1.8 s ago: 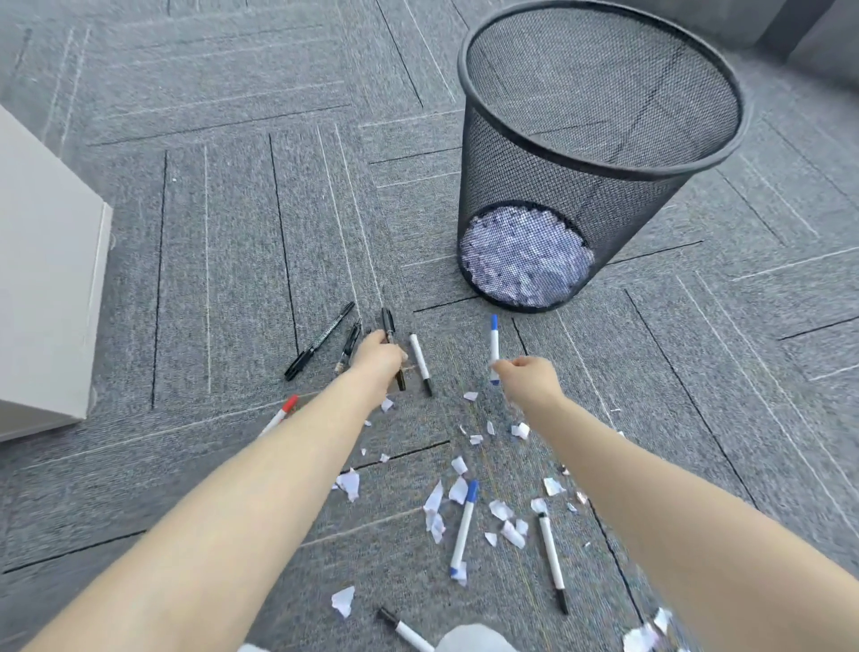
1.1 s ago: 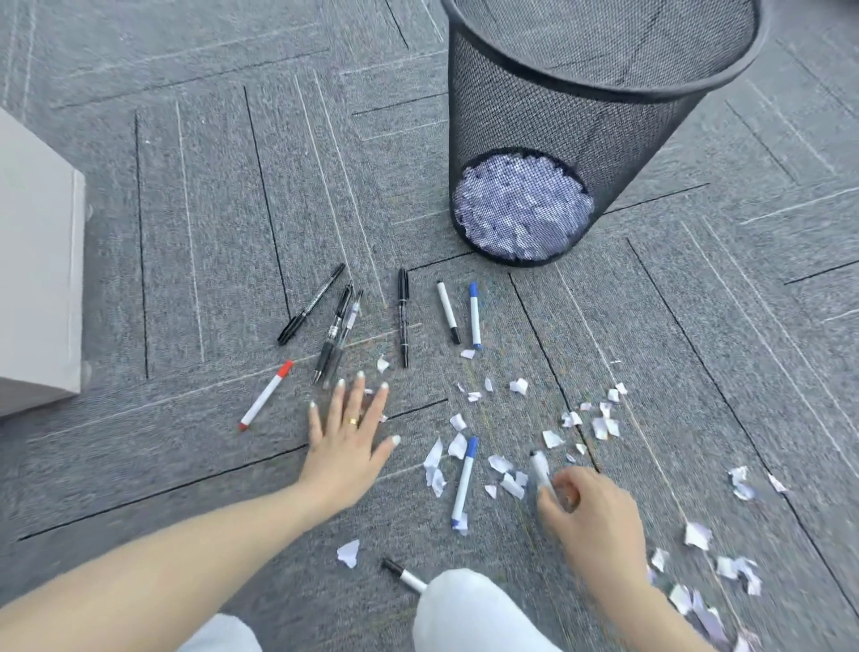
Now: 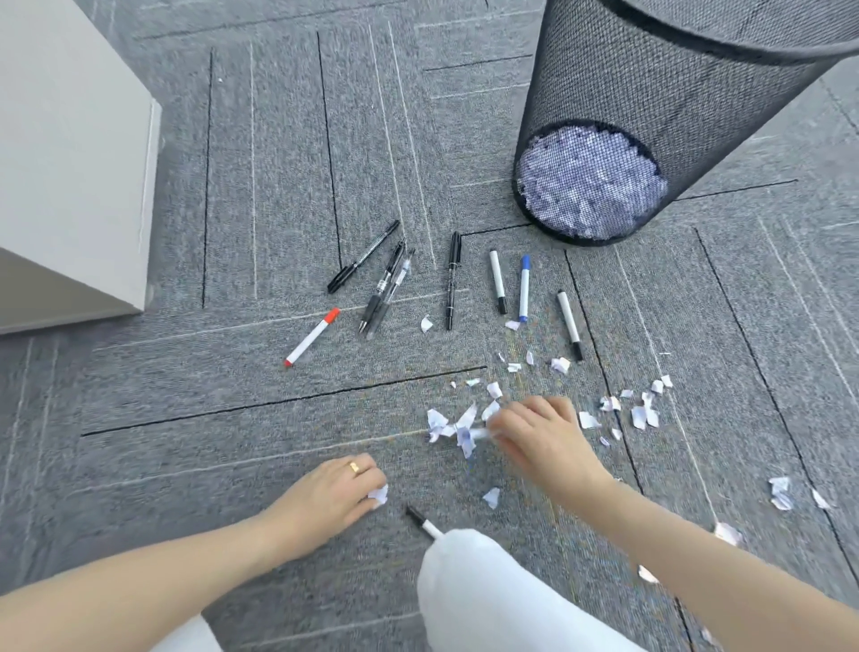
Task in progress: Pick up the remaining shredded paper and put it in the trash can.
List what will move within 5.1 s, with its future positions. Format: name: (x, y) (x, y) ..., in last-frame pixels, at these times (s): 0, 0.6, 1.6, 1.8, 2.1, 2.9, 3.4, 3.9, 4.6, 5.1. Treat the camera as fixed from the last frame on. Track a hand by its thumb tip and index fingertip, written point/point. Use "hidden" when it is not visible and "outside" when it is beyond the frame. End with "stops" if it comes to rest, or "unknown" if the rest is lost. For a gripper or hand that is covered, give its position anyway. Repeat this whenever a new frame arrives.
white marker with blue cap: (481, 433) (492, 332) stops
handful of white paper scraps: (470, 419) (471, 419) (471, 419) (551, 419) (543, 443) (574, 433) (560, 439) (565, 410) outside (717, 23)
left hand: (380, 502)/(379, 495) (456, 352)/(454, 322) (521, 476)/(485, 437) (581, 476)/(572, 421) (528, 401)/(518, 355) (555, 475)/(562, 431) (555, 466)/(538, 408) (552, 400)/(551, 382) outside (669, 5)/(662, 9)
right hand: (494, 434)/(493, 431) (534, 362)/(540, 337) (552, 367)/(529, 335) (576, 374)/(563, 367) (574, 392)/(538, 372) (609, 428)/(596, 402) (548, 448)/(559, 412) (570, 414)/(569, 408) outside outside

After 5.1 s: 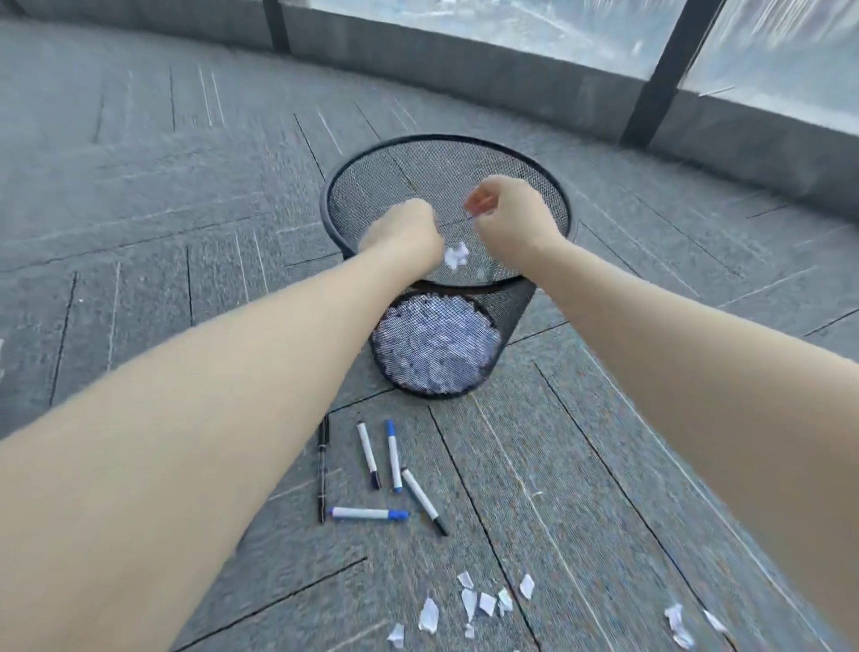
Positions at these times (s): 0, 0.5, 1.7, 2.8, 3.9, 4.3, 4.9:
few white paper scraps: (472, 602) (472, 602) (461, 630) outside (480, 646) outside (468, 564)
left hand: (428, 238)/(429, 236) (434, 208)/(440, 211) outside/(440, 612) outside outside outside (435, 528)/(431, 543)
right hand: (481, 219)/(463, 209) (507, 148)/(500, 174) (449, 622)/(468, 569) (462, 640)/(457, 634) (499, 630)/(495, 616) outside (498, 561)/(489, 560)

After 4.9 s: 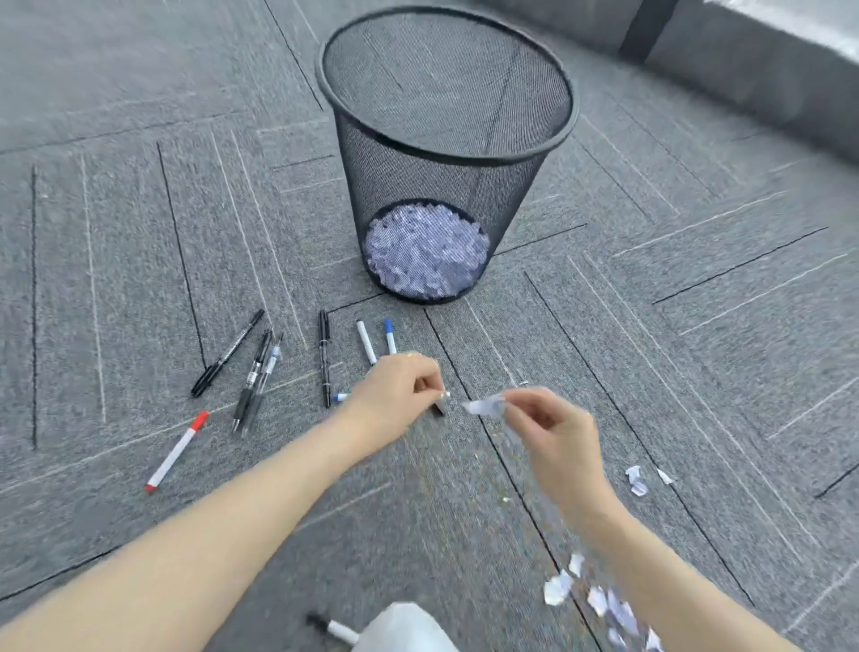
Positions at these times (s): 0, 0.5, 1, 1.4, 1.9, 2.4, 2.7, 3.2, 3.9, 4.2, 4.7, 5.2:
few white paper scraps: (476, 403) (474, 105) (456, 170) hidden hidden hidden hidden hidden hidden hidden hidden hidden
torn white paper scraps: (601, 598) (601, 598) (601, 598) (601, 598) (601, 598) (601, 598) (601, 598) (601, 598) (601, 598) (601, 598) (601, 598) (634, 620)
left hand: (441, 389)/(437, 401) (460, 82)/(440, 108) (448, 116)/(411, 137) (425, 136)/(409, 128) (481, 126)/(498, 135) (489, 338)/(514, 319) (477, 324)/(496, 291) (562, 444)/(579, 421) (601, 531)/(631, 505) (574, 614)/(612, 544) (556, 595)/(576, 582) (593, 635)/(590, 602)
right hand: (499, 410)/(492, 406) (481, 95)/(494, 141) (483, 112)/(488, 136) (517, 108)/(499, 115) (571, 81)/(547, 82) (586, 439)/(583, 434) (568, 512)/(568, 496) (653, 480)/(665, 453) outside outside outside outside

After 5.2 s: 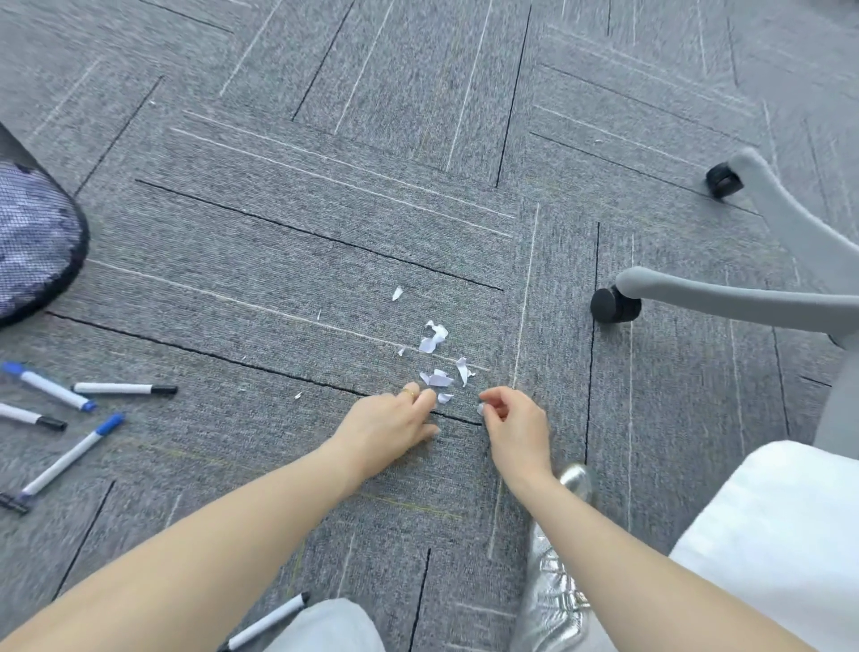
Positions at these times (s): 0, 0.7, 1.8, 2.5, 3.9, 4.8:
torn white paper scraps: (442, 382) (436, 382) (338, 279) outside hidden hidden
left hand: (434, 416)/(421, 397) (350, 384)/(350, 384) (299, 332)/(305, 341) outside (233, 249)/(245, 250) (370, 376)/(377, 373)
right hand: (486, 402)/(478, 394) (425, 382)/(439, 359) (338, 277)/(332, 286) outside (359, 208)/(338, 212) (403, 285)/(398, 274)

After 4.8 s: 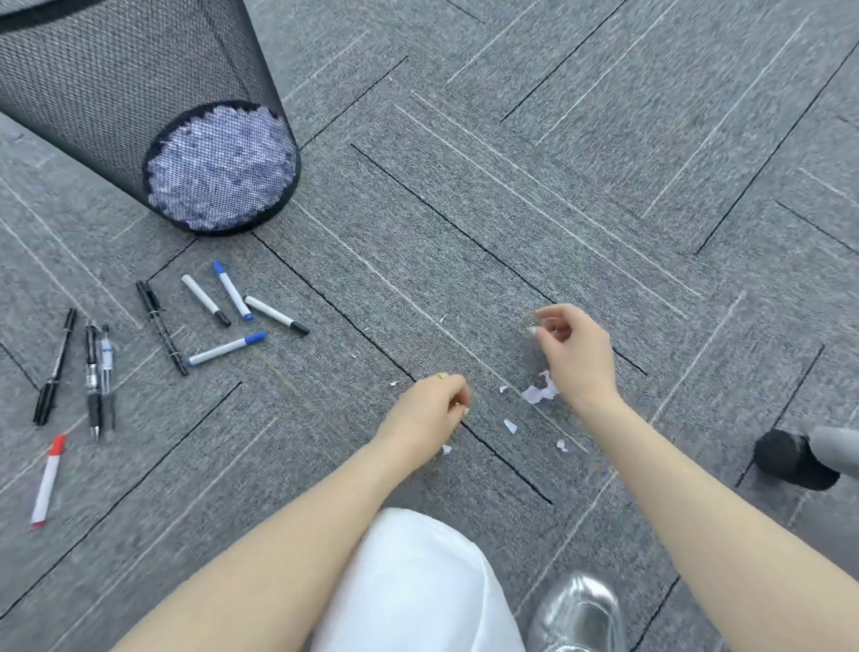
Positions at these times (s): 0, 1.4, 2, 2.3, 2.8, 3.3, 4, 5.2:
small white paper scraps: (538, 393) (538, 402) (530, 399) (550, 410) (546, 423) (496, 381) outside hidden
left hand: (462, 400)/(469, 400) (513, 430)/(510, 431) (511, 392)/(511, 386) (511, 383)/(512, 387) (525, 383)/(523, 387) (453, 370)/(457, 375) outside outside
right hand: (535, 326)/(535, 313) (538, 403)/(551, 383) (549, 406)/(542, 399) (574, 426)/(570, 419) (557, 450)/(551, 447) (535, 382)/(533, 373) outside outside

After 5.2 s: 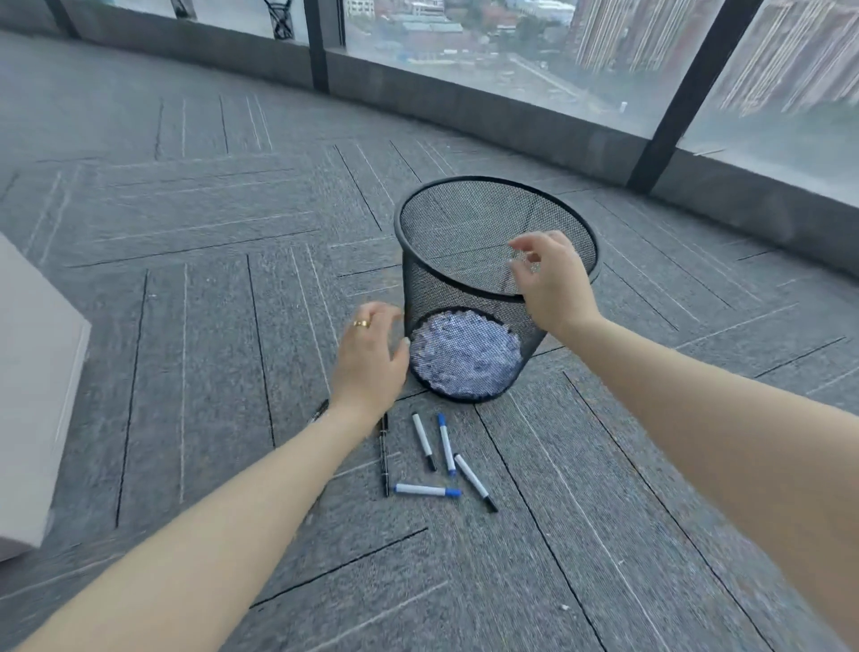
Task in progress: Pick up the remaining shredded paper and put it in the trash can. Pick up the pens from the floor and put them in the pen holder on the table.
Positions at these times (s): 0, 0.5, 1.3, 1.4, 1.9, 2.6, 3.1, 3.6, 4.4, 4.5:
bunch of black pens with a red marker: (319, 411) (313, 451) (256, 485) (254, 502) (274, 515) (282, 512) (281, 512) (281, 509) (283, 519) (285, 520)
slim black marker pen: (384, 454) (384, 454) (384, 454) (384, 454) (384, 454) (384, 454) (384, 454) (367, 456) outside outside
white marker with blue cap: (446, 444) (446, 444) (447, 431) (442, 423) (436, 421) (429, 410) (398, 409) (367, 451) outside outside
white marker with blue cap: (427, 491) (427, 491) (450, 446) (445, 435) (439, 407) (413, 399) (388, 405) (367, 438) hidden hidden
white marker with black cap: (475, 483) (468, 471) (457, 454) hidden hidden hidden hidden hidden hidden hidden
white marker with black cap: (423, 441) (423, 441) (424, 422) (424, 421) hidden hidden hidden hidden hidden hidden
left hand: (405, 337)/(398, 310) (349, 491)/(304, 443) (249, 499)/(238, 508) (259, 519)/(234, 529) (268, 540)/(253, 540) (266, 543)/(257, 534) (267, 545)/(258, 536) (267, 541)/(257, 532) (267, 553)/(253, 546) (266, 552)/(254, 543)
right hand: (515, 254)/(512, 240) (411, 509)/(453, 433) (452, 458)/(458, 465) (445, 436)/(456, 440) (433, 443)/(451, 444) (440, 421)/(447, 418) (388, 419)/(405, 415) (361, 460)/(379, 453) outside outside

